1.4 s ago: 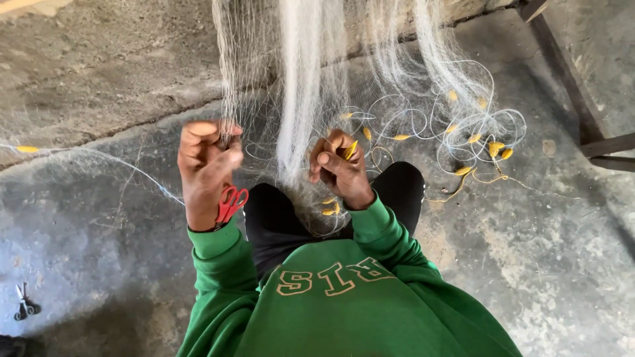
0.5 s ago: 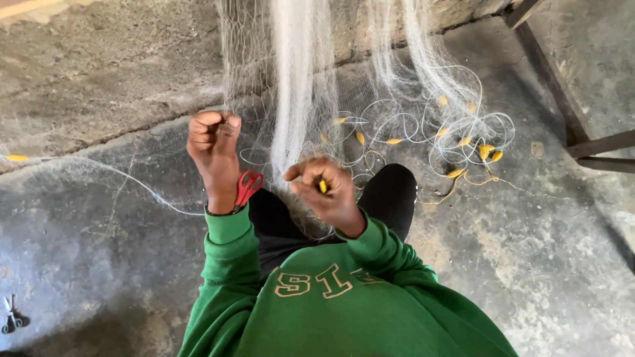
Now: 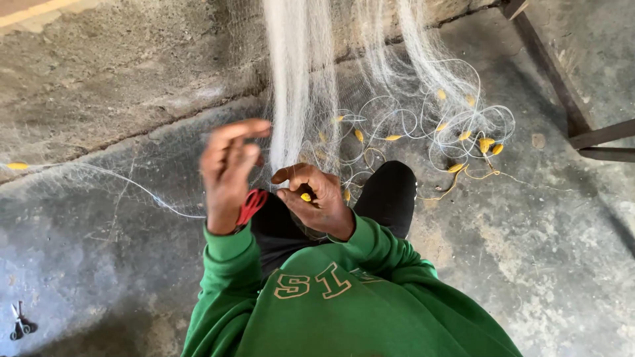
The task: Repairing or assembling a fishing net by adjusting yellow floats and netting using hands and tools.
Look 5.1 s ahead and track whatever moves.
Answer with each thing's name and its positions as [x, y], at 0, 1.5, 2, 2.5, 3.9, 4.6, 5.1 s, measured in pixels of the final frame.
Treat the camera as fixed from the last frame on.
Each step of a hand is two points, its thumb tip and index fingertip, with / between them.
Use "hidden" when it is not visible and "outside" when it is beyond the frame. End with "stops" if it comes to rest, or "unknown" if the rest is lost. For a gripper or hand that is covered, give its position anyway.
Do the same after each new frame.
red-handled scissors: [250, 208] [242, 206] [242, 209] [255, 211] [262, 214] [265, 209] [290, 192]
yellow netting needle: [307, 197] [343, 169] [343, 167] [354, 136] [291, 201] [285, 204] [315, 185]
white fishing net with yellow floats: [293, 91] [288, 98] [289, 99] [283, 106] [272, 111] stops
left hand: [251, 144]/[257, 126] [250, 149]/[243, 158] [252, 152]/[247, 152] [258, 164]/[240, 168] [236, 166]/[214, 163] [251, 157]/[231, 170] [254, 160]/[238, 184]
right hand: [278, 192]/[293, 193] [310, 171]/[323, 172] [313, 168]/[324, 168] [344, 128]/[331, 143] [267, 211]/[264, 204] [263, 205]/[249, 192] [289, 188]/[279, 177]

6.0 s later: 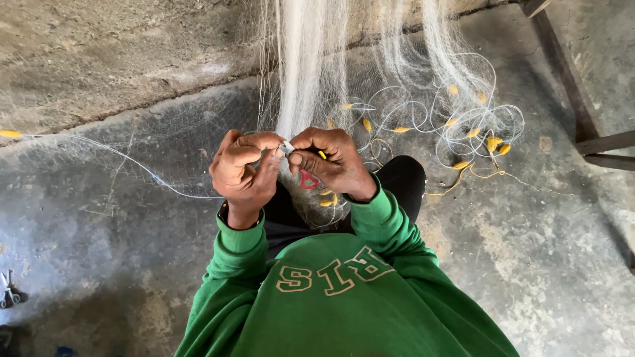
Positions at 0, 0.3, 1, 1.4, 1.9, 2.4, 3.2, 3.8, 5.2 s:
red-handled scissors: [302, 168] [302, 167] [295, 154] [300, 162] [292, 164] [299, 166] [296, 170] [298, 157] [305, 143]
left hand: [278, 144]/[264, 163] [281, 144]/[267, 161] [246, 142]/[224, 151] [263, 144]/[240, 135] [270, 151]/[232, 128] [266, 143]/[261, 144] [267, 149]/[256, 156] [268, 145]/[257, 146] [231, 136]/[226, 134]
right hand: [289, 156]/[289, 155] [293, 154]/[291, 153] [292, 152]/[290, 156] [297, 159]/[294, 162] [289, 163]/[290, 167] [289, 159]/[294, 161] [282, 157]/[282, 163] [294, 145]/[285, 144] [306, 142]/[302, 144]

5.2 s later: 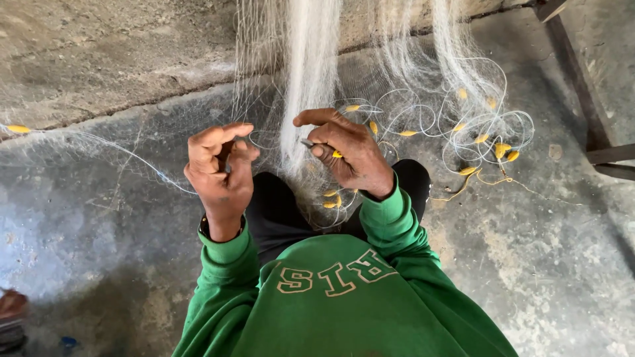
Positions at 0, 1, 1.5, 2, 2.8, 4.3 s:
red-handled scissors: [312, 148] [313, 146] [278, 207] hidden hidden [284, 227]
yellow netting needle: [337, 155] [340, 153] [302, 217] [274, 228] [259, 258] [305, 165]
left hand: [238, 139]/[232, 136] [246, 134]/[242, 133] [250, 133]/[250, 133] [251, 136]/[243, 135] [250, 134]/[241, 135] [265, 151]/[272, 144]
right hand: [313, 147]/[308, 149] [318, 146]/[310, 149] [292, 201]/[282, 203] [280, 214]/[276, 217] [241, 246]/[249, 236] [279, 162]/[276, 146]

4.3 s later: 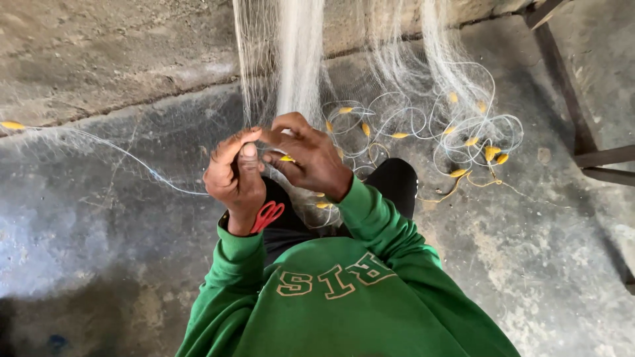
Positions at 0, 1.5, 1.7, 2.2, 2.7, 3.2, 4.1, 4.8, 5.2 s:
red-handled scissors: [265, 217] [218, 224] [222, 217] [227, 211] [230, 212] [220, 215] [235, 220] [256, 222] [269, 223]
yellow netting needle: [288, 159] [298, 173] [302, 172] [310, 168] [298, 174] [295, 172] [294, 171] [327, 137] [317, 127]
white fishing net with yellow floats: [298, 85] [291, 97] [296, 95] [298, 93] [298, 94] [295, 95] [296, 96] [299, 98] [306, 82]
left hand: [248, 144]/[254, 137] [211, 139]/[206, 138] [210, 134]/[205, 131] [225, 129]/[215, 133] [252, 141]/[231, 133] [219, 135]/[204, 141] [248, 147]/[221, 139] [251, 154]/[232, 155] [266, 163]/[241, 164]
right hand: [263, 155]/[259, 139] [271, 167]/[271, 167] [276, 165]/[277, 166] [283, 160]/[284, 163] [272, 166]/[270, 167] [272, 164]/[271, 164] [267, 162]/[265, 161] [344, 121]/[312, 135] [333, 104]/[316, 116]

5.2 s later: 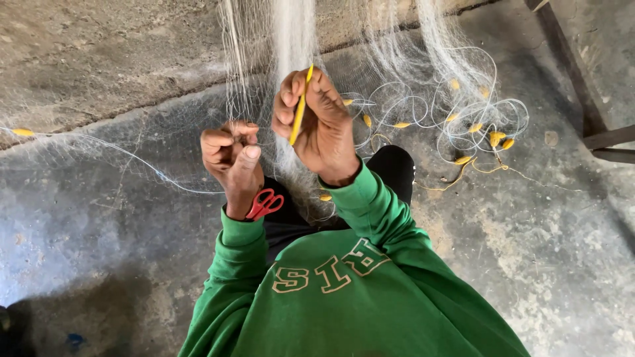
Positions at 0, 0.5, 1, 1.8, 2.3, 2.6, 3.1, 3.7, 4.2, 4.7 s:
red-handled scissors: [262, 206] [275, 211] [283, 204] [244, 202] [251, 198] [242, 199] [234, 200] [235, 199] [245, 199] [242, 200]
yellow netting needle: [301, 105] [300, 105] [283, 106] [243, 100] [216, 116] [255, 103] [259, 121] [375, 59] [272, 128] [262, 132]
white fishing net with yellow floats: [291, 64] [286, 68] [293, 55] [277, 54] [271, 68] [272, 62] [276, 76] [272, 87] [274, 81] [270, 82]
left hand: [256, 146]/[232, 149] [275, 163]/[263, 161] [289, 156]/[281, 135] [213, 149]/[230, 145] [241, 141]/[246, 127] [223, 137]/[238, 139] [220, 135]/[231, 141] [216, 132]/[228, 137] [244, 129]/[225, 124] [238, 128]/[218, 125]
right hand: [315, 81]/[299, 94] [312, 85]/[306, 93] [295, 94]/[291, 96] [262, 84]/[260, 78] [229, 114]/[230, 102] [277, 88]/[268, 80] [242, 123]/[240, 119] [356, 68]/[352, 67] [243, 124]/[240, 119] [239, 124]/[236, 126]

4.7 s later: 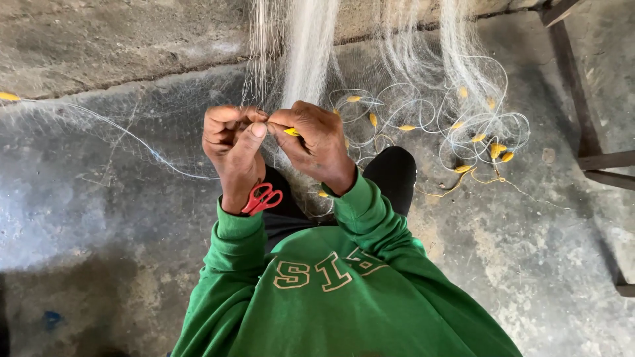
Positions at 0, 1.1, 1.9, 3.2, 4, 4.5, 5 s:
red-handled scissors: [260, 199] [256, 199] [249, 198] [269, 212] [244, 203] [244, 204] [250, 203]
yellow netting needle: [293, 132] [335, 120] [342, 120] [275, 135] [278, 122] [280, 122] [285, 138]
left hand: [263, 123]/[241, 117] [254, 113]/[229, 123] [249, 115]/[225, 122] [282, 139]/[251, 145] [246, 123]/[222, 130] [244, 125]/[220, 132] [255, 124]/[231, 131]
right hand: [270, 122]/[267, 123] [307, 115]/[309, 123] [313, 116]/[316, 122] [281, 141]/[275, 124] [287, 119]/[280, 121] [281, 122]/[277, 106] [284, 140]/[269, 132]

